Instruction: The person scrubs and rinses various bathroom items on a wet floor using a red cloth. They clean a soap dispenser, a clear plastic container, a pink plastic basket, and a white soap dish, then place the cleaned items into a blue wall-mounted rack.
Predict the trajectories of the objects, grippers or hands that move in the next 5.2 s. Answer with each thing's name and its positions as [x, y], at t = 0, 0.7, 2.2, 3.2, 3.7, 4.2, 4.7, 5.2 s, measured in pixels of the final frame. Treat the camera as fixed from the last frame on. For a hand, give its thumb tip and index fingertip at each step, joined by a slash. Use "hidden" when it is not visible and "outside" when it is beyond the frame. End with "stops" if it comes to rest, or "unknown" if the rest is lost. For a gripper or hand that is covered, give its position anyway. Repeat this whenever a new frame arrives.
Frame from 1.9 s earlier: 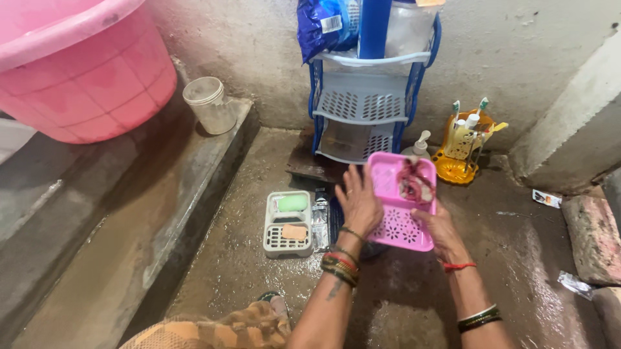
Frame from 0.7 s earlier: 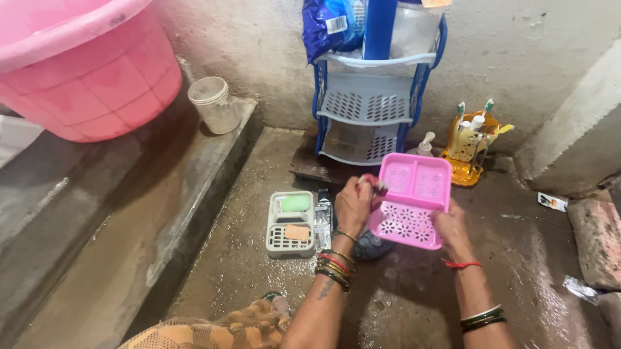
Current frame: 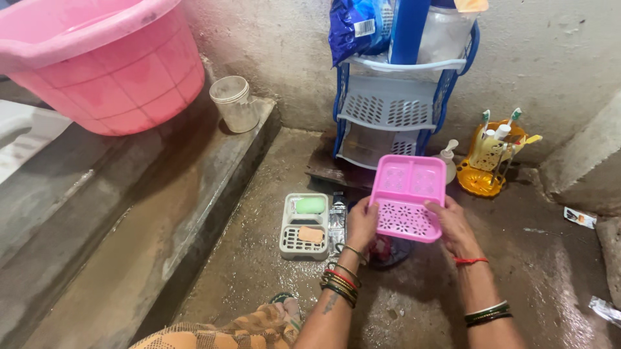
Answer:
pink plastic soap basket: [408, 198] [378, 153] [397, 149] stops
white soap dish with soap bars: [305, 226] [305, 226] [305, 226] [305, 226] [310, 226] [320, 219] [353, 222] [342, 223]
left hand: [376, 204]/[374, 200] [358, 166]/[346, 158] [381, 186]/[368, 175] [297, 220]/[288, 212] [293, 217]/[285, 224] [302, 211]/[305, 216] [330, 211]/[335, 216] [319, 213]/[324, 221]
right hand: [425, 204]/[427, 195] [402, 174]/[401, 168] [400, 187]/[403, 178] [317, 216]/[316, 205] [313, 223]/[313, 213] [330, 210]/[327, 202] [375, 202]/[373, 195] [372, 246]/[370, 234]

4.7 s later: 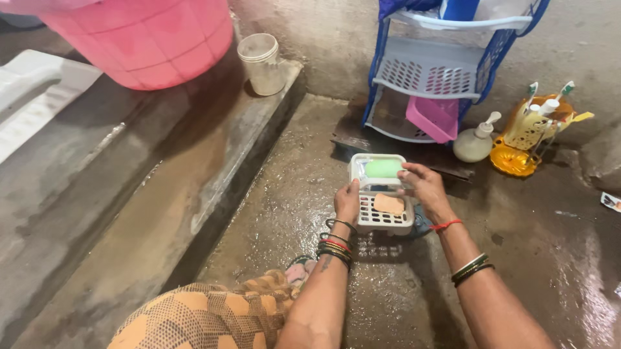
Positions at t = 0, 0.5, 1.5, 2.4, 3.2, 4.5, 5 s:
red cloth: hidden hidden [455, 175] [440, 174] [475, 190] [423, 190] [444, 187]
white soap dish with soap bars: [381, 192] [368, 193] [424, 178] [450, 192] [467, 192] [438, 205] [465, 189]
left hand: [356, 181]/[360, 187] [344, 183]/[348, 191] [405, 163]/[400, 174] [420, 183]/[421, 175] [462, 195]/[462, 171] [416, 192]/[407, 187] [440, 190]/[439, 181]
right hand: [405, 174]/[402, 167] [394, 220]/[392, 208] [449, 177]/[446, 161] [431, 176]/[441, 152] [499, 188]/[498, 181] [454, 179]/[458, 188] [464, 174]/[481, 169]

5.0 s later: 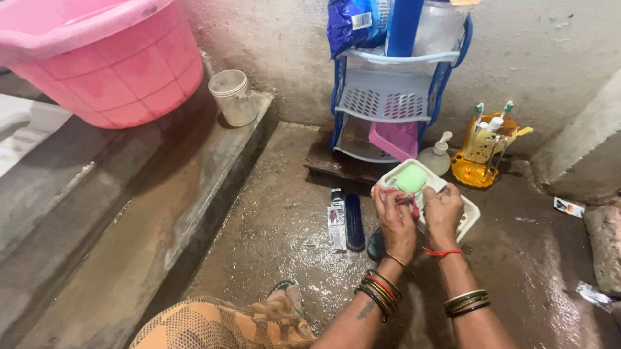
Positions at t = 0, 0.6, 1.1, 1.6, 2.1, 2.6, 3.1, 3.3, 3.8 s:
red cloth: [403, 201] [377, 188] [364, 226] stops
white soap dish with soap bars: [426, 201] [423, 200] [414, 163] [372, 101] [370, 89] [377, 93] stops
left hand: [402, 204]/[400, 195] [373, 181]/[370, 177] [351, 164]/[351, 170] [356, 102]/[333, 103] [361, 87]/[337, 90] [363, 111]/[352, 108] [376, 118]/[366, 93] [376, 120]/[368, 94] [373, 137]/[371, 107]
right hand: [424, 187]/[440, 181] [421, 191]/[427, 179] [410, 158]/[414, 143] [383, 82]/[389, 81] [390, 90]/[393, 65] [390, 97]/[397, 75] [382, 108]/[392, 85] [384, 112]/[393, 93] [385, 129]/[396, 105]

